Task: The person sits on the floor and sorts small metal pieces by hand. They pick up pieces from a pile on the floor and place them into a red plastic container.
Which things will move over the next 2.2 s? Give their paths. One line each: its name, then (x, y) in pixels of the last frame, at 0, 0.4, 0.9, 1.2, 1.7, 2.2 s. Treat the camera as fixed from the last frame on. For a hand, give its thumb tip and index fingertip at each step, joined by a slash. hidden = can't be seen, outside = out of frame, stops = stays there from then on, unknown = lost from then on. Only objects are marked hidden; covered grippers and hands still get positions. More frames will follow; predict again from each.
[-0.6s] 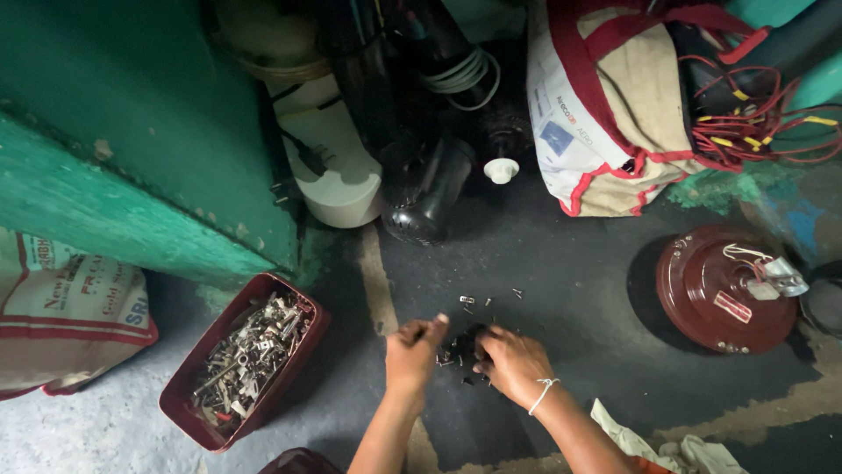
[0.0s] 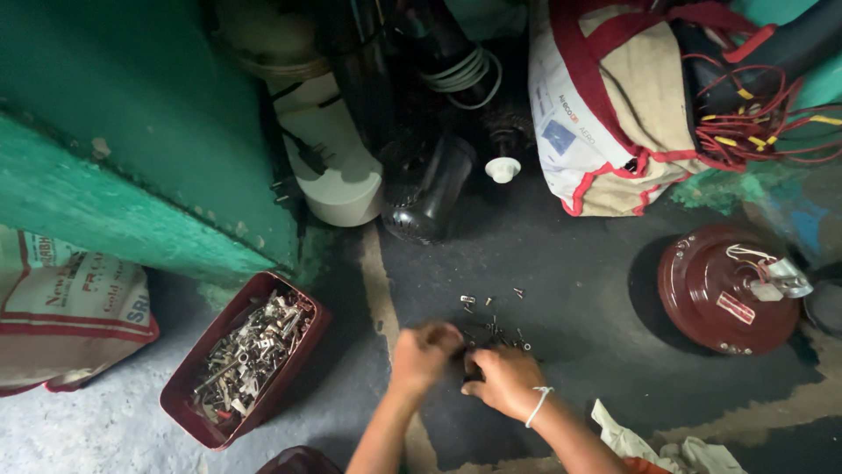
black magnet-like piece covered with small screws: (470, 361) (470, 355) (471, 358) (474, 351) (473, 348) (466, 340)
left hand: (453, 335)/(452, 336) (449, 356)/(446, 347) (448, 356)/(448, 351) (451, 357)/(445, 348) (449, 354)/(448, 352) (429, 316)/(434, 314)
right hand: (466, 390)/(472, 370) (504, 336)/(509, 338) (485, 384)/(499, 377) (517, 323)/(521, 328) (490, 352)/(497, 351) (489, 346)/(494, 335)

